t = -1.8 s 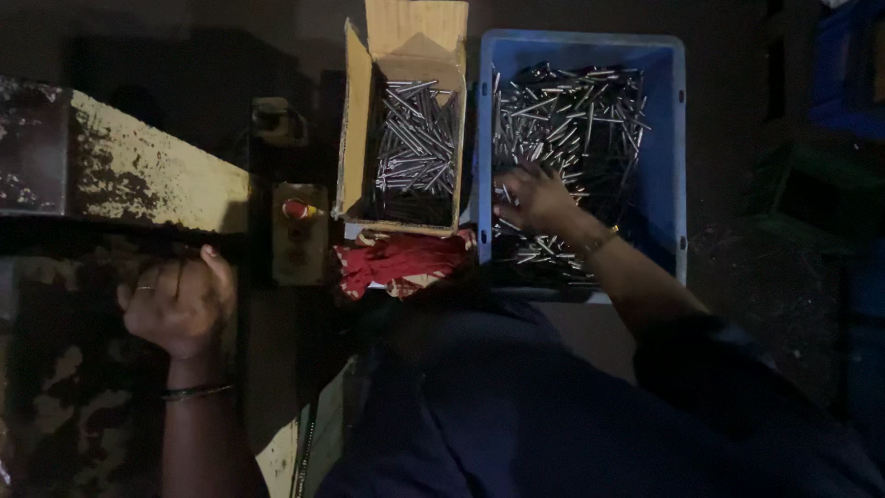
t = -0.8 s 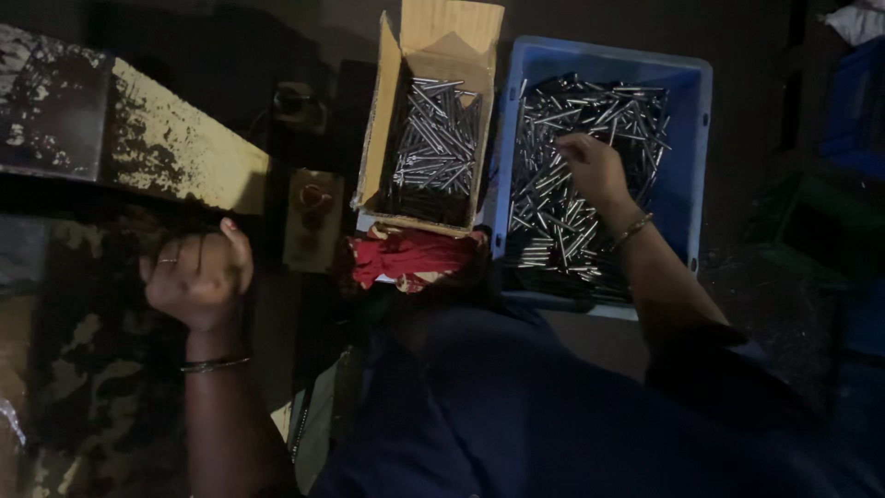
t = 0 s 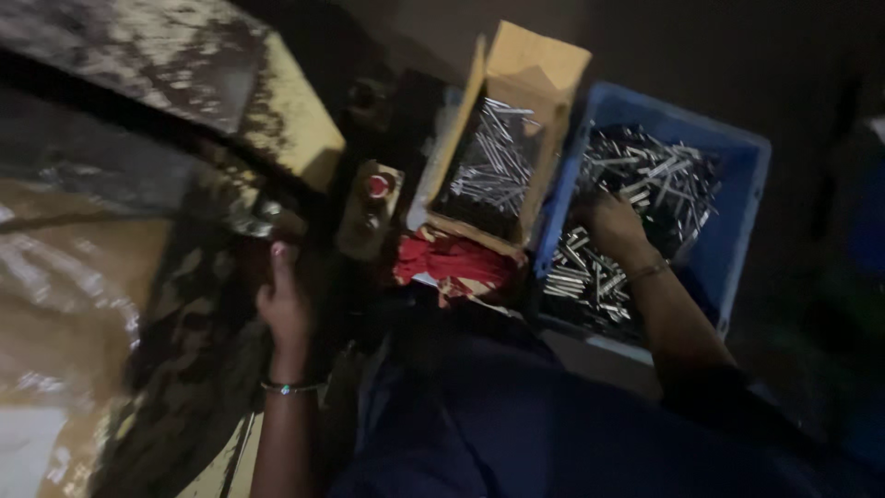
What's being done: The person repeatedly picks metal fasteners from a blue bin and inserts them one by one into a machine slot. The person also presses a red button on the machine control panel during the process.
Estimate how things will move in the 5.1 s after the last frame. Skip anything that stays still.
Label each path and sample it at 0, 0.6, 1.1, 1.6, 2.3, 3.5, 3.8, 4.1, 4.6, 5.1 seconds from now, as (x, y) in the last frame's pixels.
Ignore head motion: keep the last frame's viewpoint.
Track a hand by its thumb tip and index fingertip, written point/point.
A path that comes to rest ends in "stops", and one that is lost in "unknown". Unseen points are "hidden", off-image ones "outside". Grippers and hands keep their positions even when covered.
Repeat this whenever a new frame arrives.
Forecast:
sliding machine door covered with cardboard and plastic: (90, 325) outside outside outside outside outside stops
steel pin: hidden (554, 257) (475, 240) (325, 179) (36, 94) (29, 98) (44, 100) (31, 75) hidden hidden
left hand: (282, 263)/(284, 239) (272, 211)/(306, 219) (290, 245)/(310, 238) (270, 315)/(307, 326) (308, 338)/(304, 335) (305, 329)/(299, 330) (320, 335)/(311, 340) (285, 403)/(241, 415) (260, 439)/(209, 454) (250, 450)/(208, 463)
right hand: (589, 228)/(572, 228) (555, 252)/(555, 246) (477, 257)/(474, 240) (328, 168)/(320, 175) (50, 90)/(31, 100) (49, 72)/(42, 88) (46, 70)/(51, 82) (35, 66)/(35, 77) (32, 64)/(6, 81) (31, 107)/outside

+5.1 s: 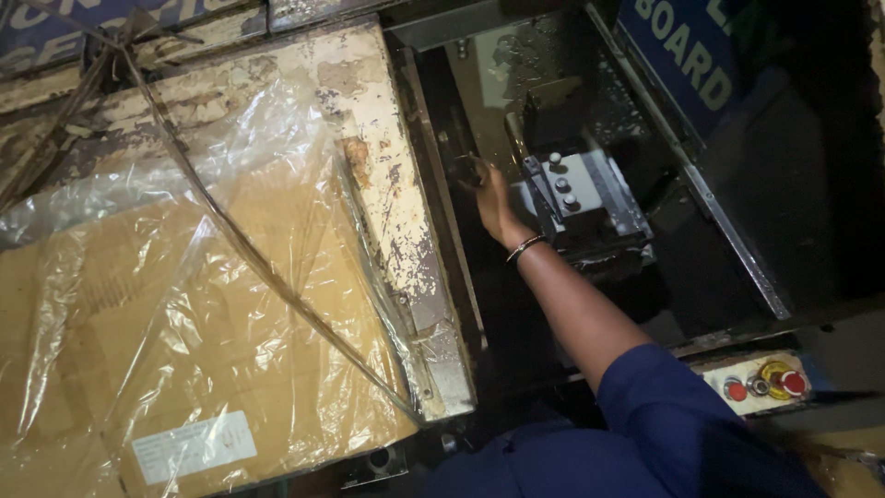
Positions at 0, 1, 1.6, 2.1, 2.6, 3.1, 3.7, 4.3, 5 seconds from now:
sliding machine door covered with cardboard and plastic: (194, 297) (194, 297) (311, 320) (318, 328) (332, 312) (241, 267) stops
steel pin: hidden hidden (613, 395) (603, 431) (591, 480) outside hidden hidden hidden
left hand: (361, 463)/(339, 442) (392, 468)/(387, 455) (469, 445)/(462, 439) (520, 445)/(515, 437) (579, 417)/(577, 418) (585, 409)/(569, 410) (583, 397)/(564, 399) (579, 387)/(565, 386) (575, 391)/(557, 393)
right hand: (456, 181)/(458, 158) (485, 172)/(474, 156) (629, 371)/(628, 360) (623, 421)/(629, 404) (590, 491)/(595, 453) outside outside outside outside

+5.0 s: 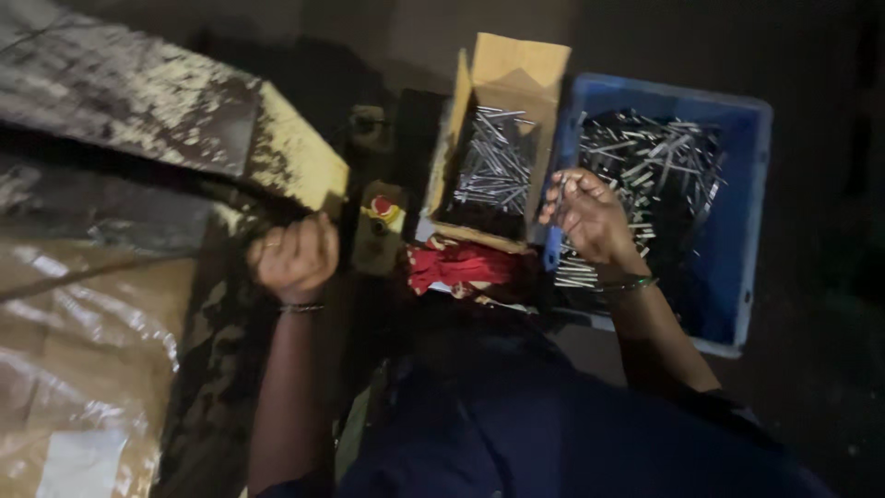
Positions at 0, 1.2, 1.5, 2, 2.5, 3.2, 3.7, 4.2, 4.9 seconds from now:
steel pin: (559, 196) (377, 230) (378, 241) (380, 242) (377, 251) (379, 264) stops
left hand: (316, 211)/(311, 229) (327, 249)/(319, 231) (332, 250)/(324, 236) (334, 261)/(330, 249) (341, 278)/(335, 262) (338, 274)/(335, 265) (331, 268)/(328, 269) (331, 264)/(325, 252) (335, 262)/(331, 249)
right hand: (569, 183)/(557, 178) (377, 241)/(382, 230) (379, 253)/(382, 240) (381, 253)/(384, 240) (380, 263)/(379, 247) (382, 268)/(382, 258) (382, 272)/(389, 259) stops

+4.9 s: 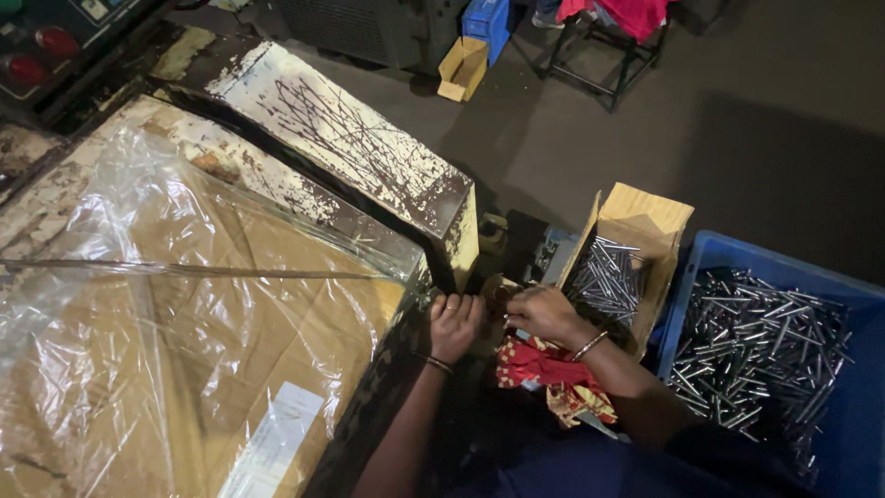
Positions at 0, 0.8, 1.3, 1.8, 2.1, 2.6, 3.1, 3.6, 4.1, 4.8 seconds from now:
sliding machine door covered with cardboard and plastic: (159, 339) (159, 339) (159, 339) (159, 339) (159, 339) (159, 339) (159, 339) (146, 368) (140, 377) (95, 479)
steel pin: (507, 320) (513, 316) (509, 320) (506, 323) (505, 321) (504, 321) (505, 324) (509, 316) (520, 269) (337, 205)
left hand: (477, 306)/(477, 295) (478, 322)/(477, 303) (469, 325)/(431, 308) (451, 296)/(460, 289) (452, 298)/(463, 289) (456, 297)/(464, 291) (463, 295)/(470, 288) (467, 297)/(469, 290) (460, 343)/(461, 337) (440, 416)/(442, 409)
right hand: (510, 324)/(518, 315) (516, 320)/(520, 313) (514, 321)/(506, 309) (505, 326)/(505, 315) (503, 324)/(502, 320) (503, 327)/(504, 320) (503, 329)/(504, 320) (506, 322)/(506, 310) (516, 271)/(512, 272) (329, 206)/(324, 215)

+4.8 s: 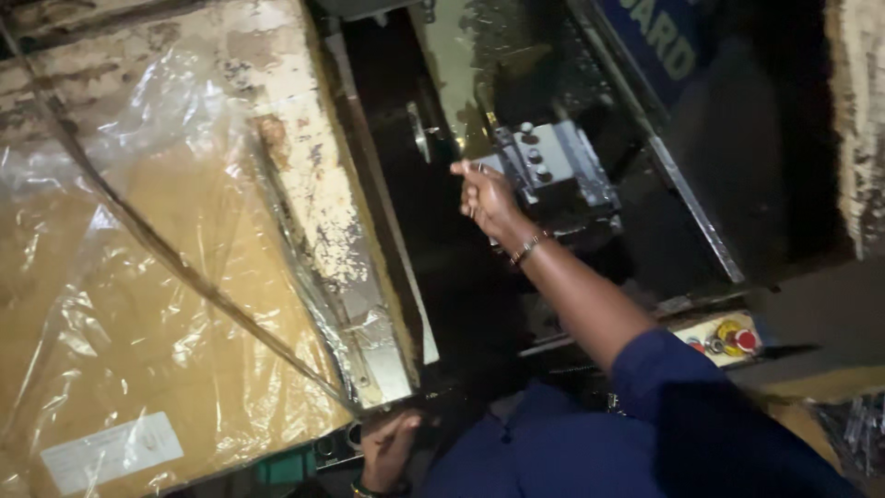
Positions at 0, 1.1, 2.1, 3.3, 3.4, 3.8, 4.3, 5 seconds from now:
sliding machine door covered with cardboard and plastic: (145, 284) (125, 282) (125, 282) (125, 282) (125, 282) (125, 282) (154, 273) (252, 268)
steel pin: (433, 131) (448, 125) (452, 153) (449, 146) (450, 147) (453, 146) (454, 174) (568, 360)
steel pin: (473, 169) (458, 143) (442, 127) (433, 122) (435, 123) (437, 122) (434, 126) hidden
left hand: (411, 422)/(420, 416) (425, 428)/(434, 434) (410, 427)/(412, 409) (327, 439)/(319, 422) (327, 431)/(324, 429) (323, 430)/(315, 436) (444, 423)/(431, 415) (455, 433)/(440, 431)
right hand: (465, 166)/(455, 171) (468, 111)/(460, 116) (431, 155)/(441, 113) (423, 155)/(439, 116) (424, 156)/(439, 118) (424, 156)/(442, 117) (432, 179)/(442, 146) (551, 355)/(553, 344)

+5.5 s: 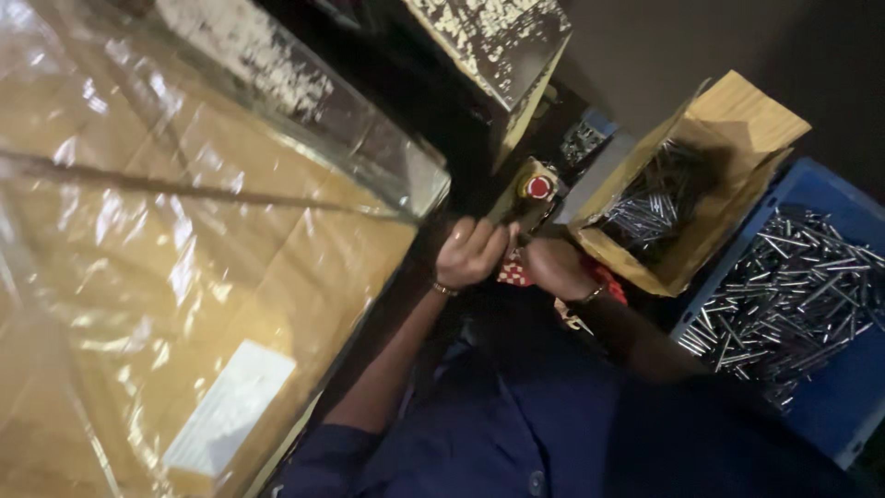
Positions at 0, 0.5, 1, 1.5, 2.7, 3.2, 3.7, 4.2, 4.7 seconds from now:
sliding machine door covered with cardboard and plastic: (166, 249) (187, 234) (229, 236) stops
steel pin: (516, 229) (519, 257) (621, 250) (672, 259) hidden hidden hidden hidden hidden
steel pin: hidden hidden hidden hidden hidden hidden hidden (767, 254) (567, 199)
left hand: (514, 222)/(497, 236) (513, 199)/(502, 213) (512, 187)/(495, 214) (510, 188)/(492, 216) (492, 236)/(488, 225) (445, 253)/(444, 236) (432, 211)/(471, 210) (434, 196)/(455, 220) (459, 193)/(466, 228)
right hand: (525, 250)/(524, 253) (515, 258)/(512, 244) (619, 250)/(607, 216) (673, 260)/(671, 223) (784, 258)/(781, 243) (738, 313)/(736, 306) (727, 290)/(721, 280) (763, 254)/(775, 249) (567, 195)/(563, 193)

